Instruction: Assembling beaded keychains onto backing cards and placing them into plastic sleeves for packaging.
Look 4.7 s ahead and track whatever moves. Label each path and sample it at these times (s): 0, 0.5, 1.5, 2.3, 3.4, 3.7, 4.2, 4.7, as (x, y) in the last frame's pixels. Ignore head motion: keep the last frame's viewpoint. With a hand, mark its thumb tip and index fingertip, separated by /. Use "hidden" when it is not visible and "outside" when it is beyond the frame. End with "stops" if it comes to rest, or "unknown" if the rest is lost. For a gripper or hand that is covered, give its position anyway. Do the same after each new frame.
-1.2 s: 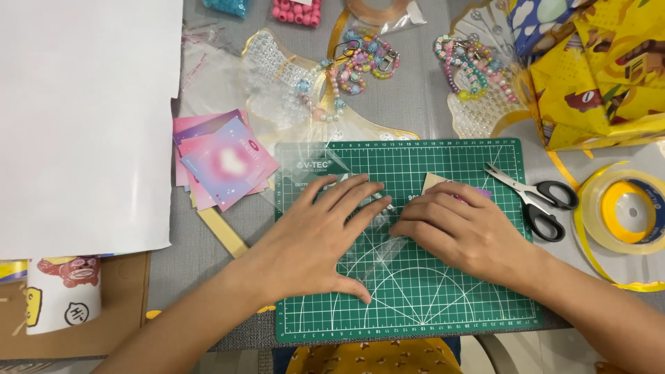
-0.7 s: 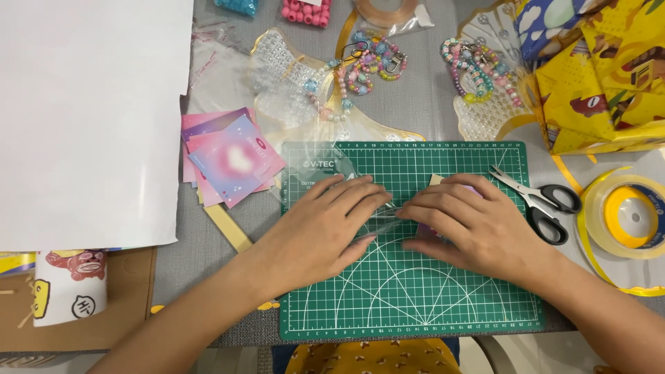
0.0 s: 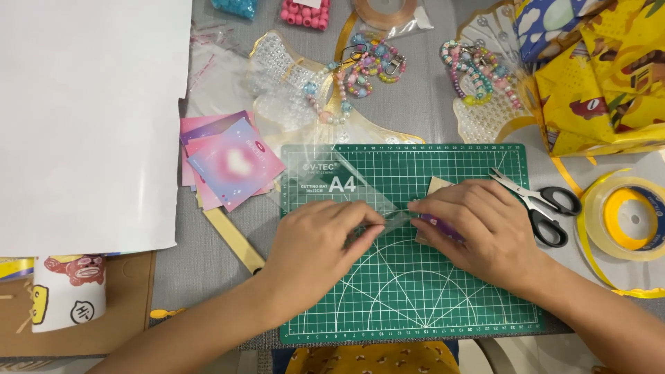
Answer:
clear plastic sleeve: (335, 193) (331, 191) (342, 185) (339, 183) (336, 182) (332, 184) (329, 192) (330, 180)
pink-purple backing card with beaded keychain: (453, 214) (453, 214) (453, 214) (452, 215) (450, 224) (441, 243) (463, 240) (448, 206)
left hand: (381, 230)/(378, 226) (376, 234)/(370, 204) (373, 210)/(374, 200) (343, 201)/(356, 212) (366, 224)/(367, 222) (366, 224)/(363, 224) (375, 255)/(374, 252) (361, 220)/(362, 212)
right hand: (411, 222)/(416, 201) (400, 241)/(380, 224) (426, 228)/(440, 205) (475, 219)/(479, 180) (476, 204)/(459, 187) (470, 228)/(459, 220) (496, 237)/(482, 224) (483, 225)/(462, 201)

